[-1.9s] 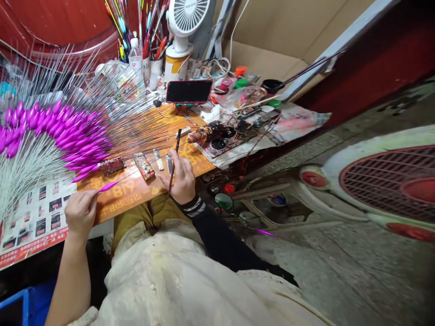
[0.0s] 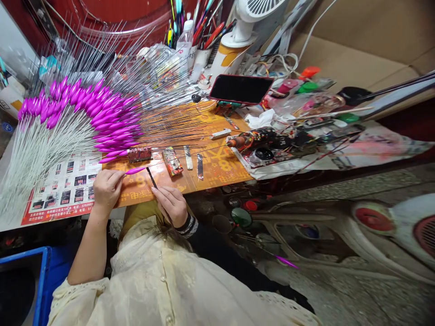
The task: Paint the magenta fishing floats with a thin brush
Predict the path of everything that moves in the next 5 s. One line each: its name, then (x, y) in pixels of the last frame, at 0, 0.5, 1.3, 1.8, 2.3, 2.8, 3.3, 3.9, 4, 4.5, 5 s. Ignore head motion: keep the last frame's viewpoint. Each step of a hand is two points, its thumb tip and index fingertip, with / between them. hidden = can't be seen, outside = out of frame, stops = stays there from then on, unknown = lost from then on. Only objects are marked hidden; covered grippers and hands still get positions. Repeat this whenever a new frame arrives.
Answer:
thin dark paintbrush: (158, 191) (159, 191) (167, 198) (188, 202) (215, 203) (224, 166) (222, 151) (224, 153) (228, 170) (159, 192) (158, 191)
small bunch of magenta fishing floats: (135, 170) (134, 171) (109, 140) (167, 134) (142, 154) (118, 167) (122, 164) (127, 164) (128, 165) stops
left hand: (124, 175)/(126, 175) (123, 175)/(125, 176) (106, 138)/(107, 137) (154, 136)/(152, 135) (131, 158)/(129, 160) (112, 168)/(113, 169) (115, 164)/(113, 165) (120, 168)/(120, 169) (122, 169)/(121, 171) (122, 172)/(123, 172) (122, 173)/(123, 173)
right hand: (159, 197)/(153, 187) (160, 198)/(156, 188) (167, 203)/(163, 194) (189, 211)/(187, 200) (216, 216)/(215, 205) (222, 170)/(219, 157) (213, 155)/(225, 133) (218, 159)/(225, 139) (221, 169)/(226, 152) (158, 199)/(153, 189) (160, 198)/(152, 188)

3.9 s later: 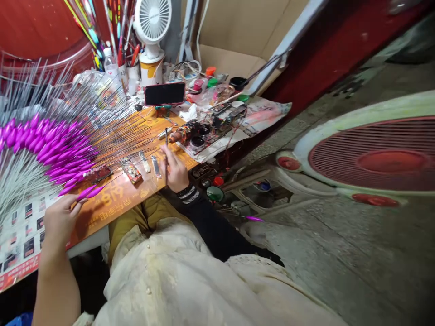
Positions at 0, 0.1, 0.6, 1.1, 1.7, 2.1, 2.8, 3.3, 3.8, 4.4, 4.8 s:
thin dark paintbrush: (167, 157) (172, 171) (126, 209) (124, 209) (125, 207) (127, 213) (127, 212) (152, 204) (167, 165) (165, 155) (169, 160)
small bunch of magenta fishing floats: (90, 192) (91, 193) (94, 195) (94, 195) (95, 194) (75, 192) (75, 179) (85, 185) (78, 197) (80, 195) (86, 193)
left hand: (83, 198)/(84, 198) (84, 199)/(86, 201) (86, 202)/(88, 201) (86, 203)/(89, 202) (86, 203)/(88, 202) (66, 203)/(71, 203) (68, 183)/(68, 184) (77, 193)/(79, 196) (67, 206)/(69, 206) (70, 203)/(72, 203) (76, 201)/(79, 205)
right hand: (164, 163)/(163, 146) (168, 171)/(165, 156) (127, 216)/(117, 209) (130, 214)/(116, 209) (128, 214)/(117, 207) (132, 218)/(121, 214) (134, 218)/(122, 212) (160, 216)/(149, 207) (164, 165)/(158, 152) (161, 161)/(161, 142) (168, 166)/(166, 149)

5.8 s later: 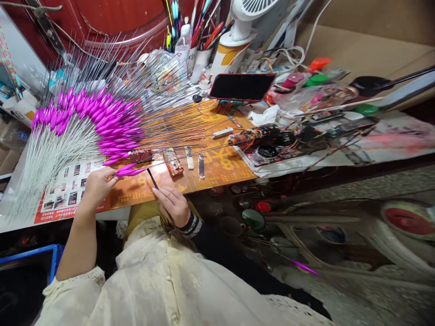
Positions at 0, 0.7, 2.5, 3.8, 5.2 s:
thin dark paintbrush: (159, 192) (161, 191) (173, 216) (217, 201) (226, 196)
small bunch of magenta fishing floats: (129, 170) (130, 169) outside hidden hidden
small bunch of magenta fishing floats: hidden hidden hidden (88, 115) (119, 153)
left hand: (119, 176)/(121, 175) (119, 175)/(120, 175) outside (86, 123)/(87, 122) (110, 158)/(113, 151)
right hand: (161, 199)/(154, 189) (161, 197)/(156, 188) (165, 209)/(158, 206) (214, 204)/(212, 192) (219, 200)/(221, 188)

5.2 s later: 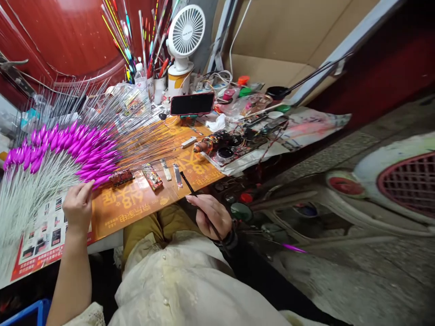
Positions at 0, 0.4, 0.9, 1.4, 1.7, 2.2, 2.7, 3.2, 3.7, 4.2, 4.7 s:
thin dark paintbrush: (200, 205) (195, 181) (188, 166) (189, 163) (190, 164) (149, 211) (145, 211) (144, 210) (145, 210) (146, 215) (153, 213)
small bunch of magenta fishing floats: (101, 181) (113, 194) (111, 194) (115, 192) (117, 192) (120, 195) (121, 195) (120, 195) (121, 195) (101, 186) (89, 181)
left hand: (92, 188)/(95, 180) (103, 201)/(106, 195) (102, 201)/(103, 194) (106, 201)/(108, 195) (109, 200)/(111, 196) (109, 202)/(112, 199) (110, 202)/(113, 201) (110, 203)/(113, 200) (110, 203)/(113, 199) (93, 194)/(95, 191) (84, 184)/(84, 184)
right hand: (198, 209)/(193, 199) (192, 183)/(187, 171) (183, 170)/(185, 152) (183, 169)/(187, 150) (184, 170)/(189, 151) (154, 221)/(145, 211) (149, 219)/(138, 211) (149, 218)/(137, 210) (148, 217)/(138, 208) (152, 224)/(142, 216) (158, 221)/(148, 213)

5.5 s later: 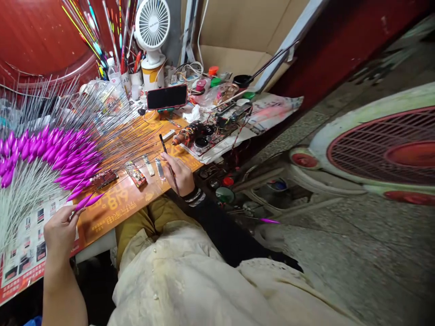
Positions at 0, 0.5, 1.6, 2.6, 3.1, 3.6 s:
thin dark paintbrush: (170, 165) (168, 160) (131, 212) (130, 211) (130, 211) (134, 214)
small bunch of magenta fishing floats: (87, 202) (91, 198) (100, 200) (100, 199) (101, 199) (77, 193)
left hand: (79, 208)/(81, 207) (84, 205)/(84, 205) (92, 207)/(93, 209) (90, 208)/(93, 208) (93, 205)/(94, 207) (66, 202)/(72, 199)
right hand: (167, 168)/(161, 153) (165, 165)/(163, 146) (137, 218)/(124, 213) (136, 217)/(122, 211) (135, 218)/(123, 210) (138, 221)/(127, 215)

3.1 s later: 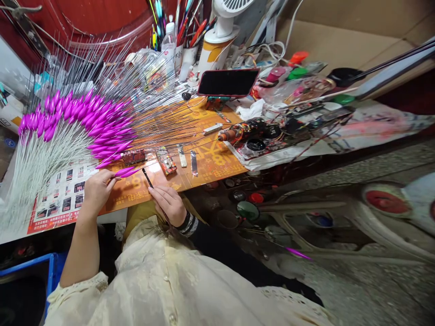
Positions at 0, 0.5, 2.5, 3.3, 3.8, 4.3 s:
thin dark paintbrush: (154, 191) (157, 195) (210, 149) (212, 177) (155, 193) (153, 192)
small bunch of magenta fishing floats: (126, 172) (108, 160) (112, 168) (121, 170) stops
left hand: (118, 176)/(118, 178) (97, 165)/(102, 164) (103, 173)/(102, 173) (113, 177)/(106, 182) stops
right hand: (156, 199)/(148, 188) (158, 203)/(151, 193) (203, 153)/(210, 132) (205, 177)/(205, 162) (158, 201)/(150, 191) (156, 200)/(147, 190)

